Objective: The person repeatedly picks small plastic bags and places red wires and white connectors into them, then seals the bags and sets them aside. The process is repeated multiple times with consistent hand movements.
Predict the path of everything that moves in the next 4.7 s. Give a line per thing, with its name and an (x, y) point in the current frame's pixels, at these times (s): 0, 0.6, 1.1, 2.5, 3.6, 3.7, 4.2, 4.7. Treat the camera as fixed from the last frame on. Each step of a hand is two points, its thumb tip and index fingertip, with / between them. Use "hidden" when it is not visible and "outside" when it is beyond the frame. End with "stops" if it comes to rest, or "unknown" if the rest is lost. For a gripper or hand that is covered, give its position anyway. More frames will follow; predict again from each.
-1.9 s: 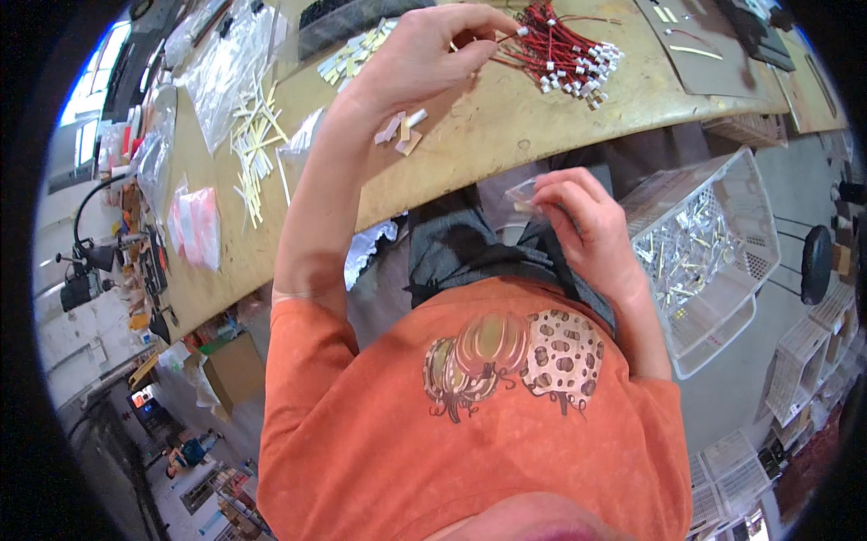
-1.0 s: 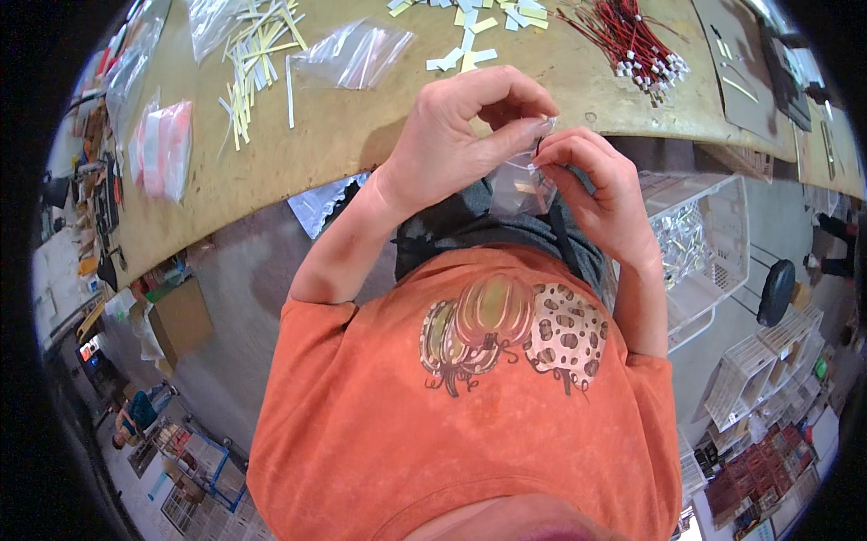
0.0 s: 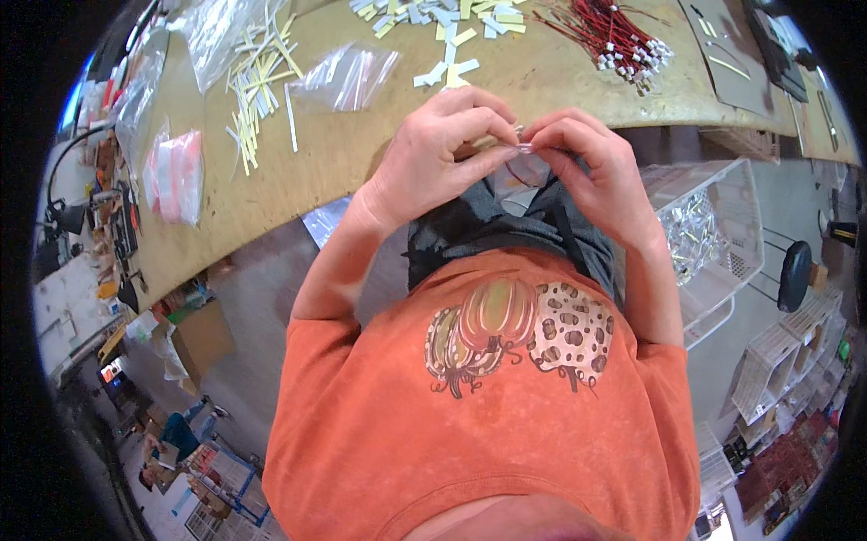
small clear zip bag: (519, 177) (565, 159) (585, 157) (541, 158) (544, 158) (538, 157) (545, 156) (543, 149)
small black plastic piece: hidden hidden hidden hidden hidden hidden outside (512, 35)
left hand: (508, 156)/(505, 144) outside outside outside outside outside outside (506, 21)/(512, 14)
right hand: (540, 152)/(536, 146) (584, 170)/(590, 159) (598, 172)/(606, 161) (559, 175)/(566, 163) (566, 174)/(569, 165) (560, 174)/(562, 165) (565, 171)/(568, 163) (565, 165)/(569, 155)

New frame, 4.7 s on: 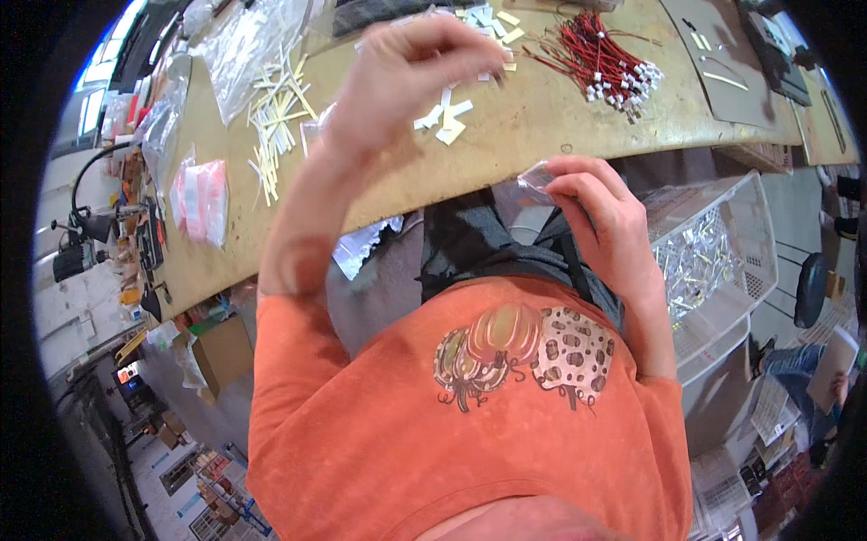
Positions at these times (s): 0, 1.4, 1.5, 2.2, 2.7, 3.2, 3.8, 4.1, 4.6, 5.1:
small clear zip bag: (536, 184) (527, 223) (524, 224) (532, 216) (546, 216) hidden hidden hidden hidden hidden
small clear zip bag: hidden hidden hidden hidden hidden hidden (283, 121) (491, 186) (536, 190) (528, 197)
small black plastic piece: (499, 77) hidden hidden (531, 234) hidden hidden hidden hidden hidden hidden
left hand: (491, 64)/(498, 56) (517, 197)/(516, 190) (518, 202)/(515, 196) (502, 196)/(499, 192) (533, 207)/(527, 203) (390, 133)/(378, 132) (275, 139)/(283, 135) (466, 198)/(457, 197) (519, 220)/(510, 204) (511, 207)/(514, 202)
right hand: (557, 198)/(560, 189) (529, 207)/(528, 196) (529, 205)/(528, 194) (558, 188)/(554, 182) (554, 201)/(551, 198) (730, 226)/(727, 216) (605, 190)/(593, 183) (510, 199)/(499, 198) (525, 198)/(524, 211) (530, 201)/(534, 226)

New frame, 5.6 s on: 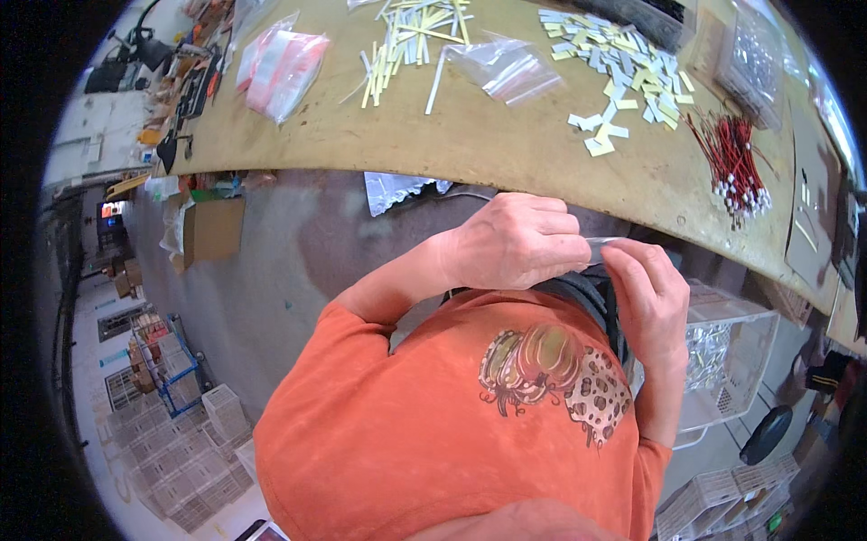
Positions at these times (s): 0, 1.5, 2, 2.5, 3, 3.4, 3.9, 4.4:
small clear zip bag: (599, 250) (589, 225) (585, 234) (602, 240) (599, 244) (601, 245) (599, 247) (595, 234)
long thin adhesive strip: (436, 81) (566, 229) hidden hidden hidden hidden hidden hidden
left hand: (570, 264)/(575, 258) (507, 209)/(520, 209) (570, 237)/(581, 235) (587, 255)/(589, 247) (579, 126)/(573, 113) (557, 122)/(559, 108) (560, 128)/(584, 117) (564, 151)/(580, 138)
right hand: (610, 274)/(610, 255) (586, 263)/(597, 249) (573, 270)/(581, 257) (602, 276)/(606, 259) (612, 267)/(616, 254) (619, 266)/(620, 253) (611, 272)/(616, 257) (606, 257)/(610, 241)

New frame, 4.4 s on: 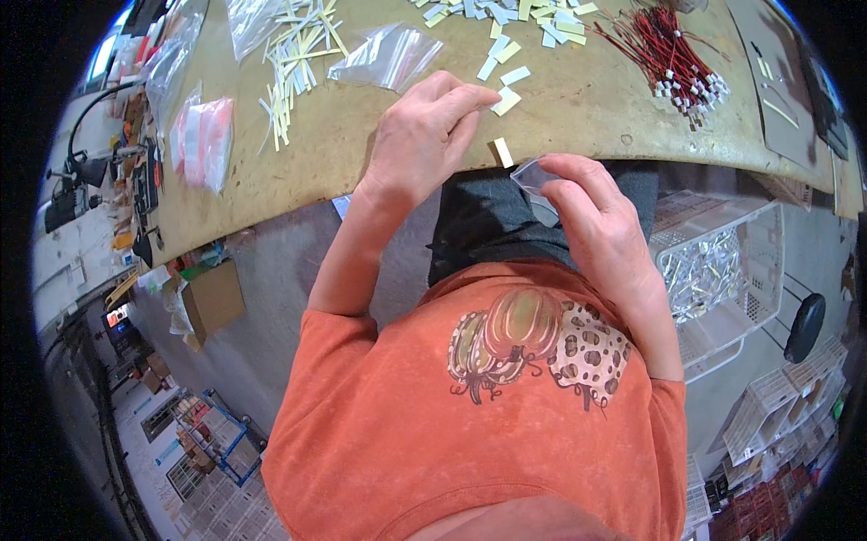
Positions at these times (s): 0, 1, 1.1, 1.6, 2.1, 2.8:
small clear zip bag: (535, 188) (546, 190) (553, 191) (586, 197) (609, 191) (570, 185)
red wire with white connector: hidden hidden hidden hidden (593, 34) (533, 185)
left hand: (473, 115)/(484, 95) (474, 114)/(493, 102) (496, 87)/(507, 76) (657, 72)/(636, 53) (551, 38)/(537, 40) (472, 190)/(459, 184)
right hand: (556, 207)/(553, 190) (565, 213)/(567, 196) (573, 215)/(575, 199) (600, 222)/(604, 208) (624, 217)/(626, 205) (589, 208)/(590, 190)

